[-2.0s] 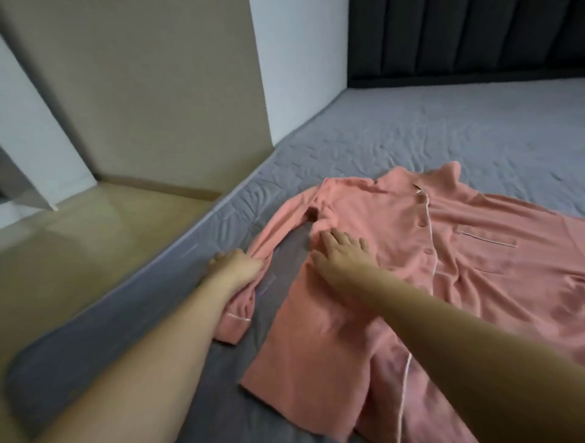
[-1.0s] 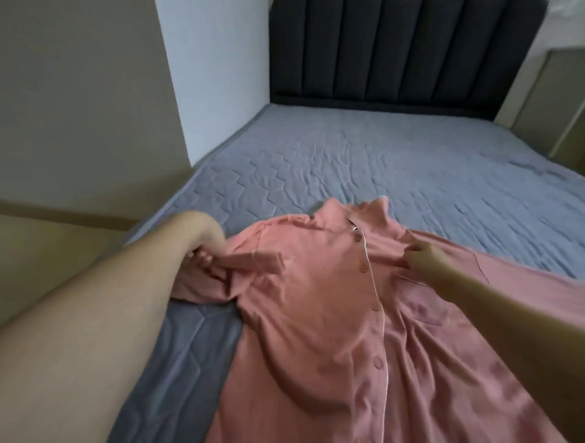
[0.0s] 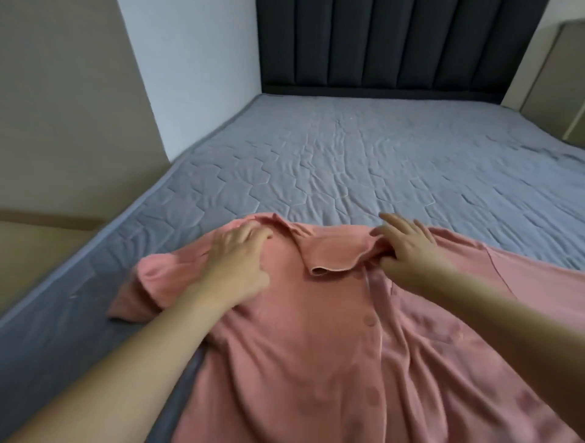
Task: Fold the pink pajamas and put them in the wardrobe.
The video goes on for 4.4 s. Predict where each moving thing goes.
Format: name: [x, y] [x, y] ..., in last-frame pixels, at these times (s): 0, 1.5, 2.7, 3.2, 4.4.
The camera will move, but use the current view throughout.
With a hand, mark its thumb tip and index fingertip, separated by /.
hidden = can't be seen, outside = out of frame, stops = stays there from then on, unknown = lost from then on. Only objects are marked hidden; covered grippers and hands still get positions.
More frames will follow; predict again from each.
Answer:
pink pajama shirt: [352, 338] [366, 349] [361, 345] [385, 345] outside
left hand: [257, 268]/[271, 231] [300, 256]/[310, 247] [345, 259]/[331, 233] [421, 273]/[410, 236] outside
right hand: [376, 260]/[368, 232] [403, 300]/[410, 245] [451, 241]/[459, 252] [574, 297]/outside outside

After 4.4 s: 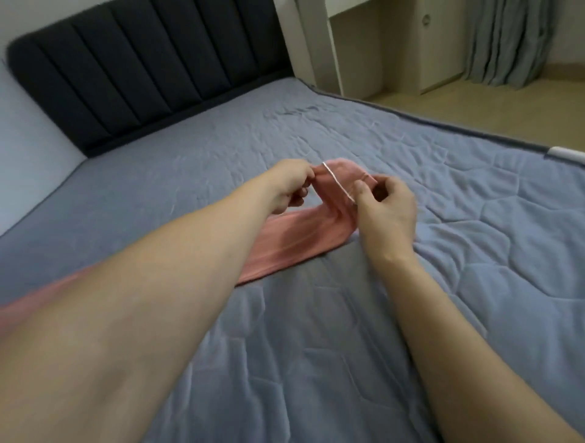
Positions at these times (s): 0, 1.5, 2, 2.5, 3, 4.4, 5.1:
pink pajama shirt: [292, 236] outside outside outside outside [19, 364] outside
left hand: [306, 181]/[318, 175] outside outside outside outside outside unknown
right hand: [360, 180]/[358, 182] [73, 359]/[118, 315] outside [97, 438]/outside [76, 253]/[71, 243] outside outside

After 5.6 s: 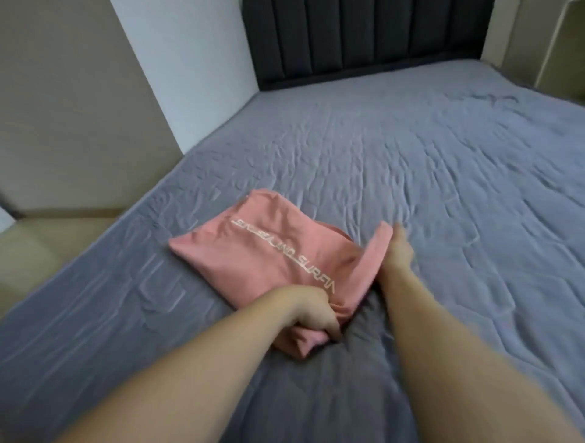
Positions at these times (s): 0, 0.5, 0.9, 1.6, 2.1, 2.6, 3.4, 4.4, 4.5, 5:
pink pajama shirt: [279, 260] [275, 255] [270, 266] [277, 259] [275, 269] [270, 269] hidden hidden hidden outside
left hand: [345, 337]/[324, 330] [262, 232]/[253, 234] [214, 228]/[198, 246] [254, 286]/[239, 251] [222, 220]/[203, 233] [209, 233]/[210, 243] unknown
right hand: [384, 221]/[372, 233] [316, 172]/[312, 181] [257, 199]/[267, 199] [259, 198]/[277, 198] [251, 193]/[265, 198] [249, 188]/[255, 199] unknown

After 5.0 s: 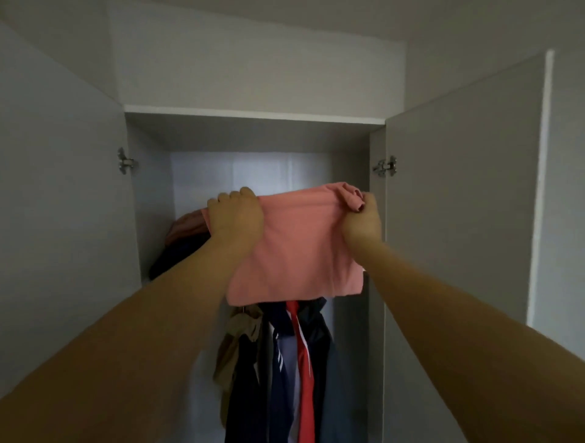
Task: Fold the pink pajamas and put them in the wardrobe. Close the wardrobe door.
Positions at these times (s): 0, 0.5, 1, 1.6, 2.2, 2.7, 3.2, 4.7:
pink pajama shirt: [297, 247] [296, 210] [302, 258] [299, 238] stops
white wardrobe door with black knob: [64, 265] [64, 265] [64, 265] [64, 265] [83, 328] [154, 314] [220, 272] [215, 309]
white wardrobe door with black knob: [462, 265] [462, 265] hidden hidden hidden hidden hidden [504, 258]
left hand: [244, 208]/[242, 203] [265, 184]/[262, 186] [276, 244]/[272, 243] [220, 232]/[205, 231] outside [173, 291]/[150, 312] [284, 245]/[240, 223] [460, 251]/[421, 231]
right hand: [355, 211]/[349, 197] [319, 171]/[326, 178] [310, 240]/[313, 237] [243, 200]/[238, 189] outside [138, 202]/[136, 192] [282, 203]/[268, 187] [475, 160]/[477, 127]

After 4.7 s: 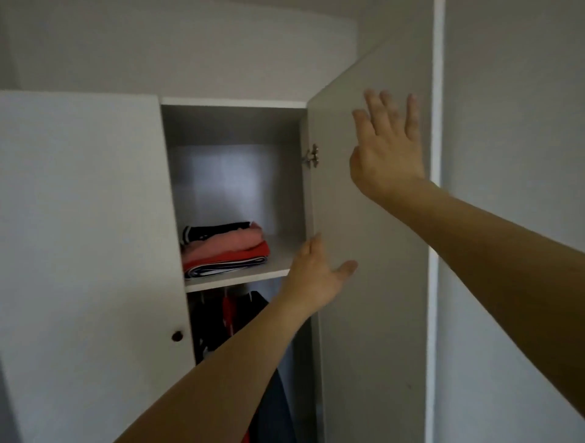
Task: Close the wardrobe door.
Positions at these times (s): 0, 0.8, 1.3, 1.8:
white wardrobe door with black knob: [375, 274] [328, 319] [267, 285] [262, 262]
left hand: [355, 259]/[322, 233] [306, 277]/[280, 227] [190, 264]/[178, 228] [190, 258]/[178, 224]
right hand: [361, 145]/[361, 102] [306, 206]/[295, 183] [218, 263]/[215, 217] [215, 256]/[213, 218]

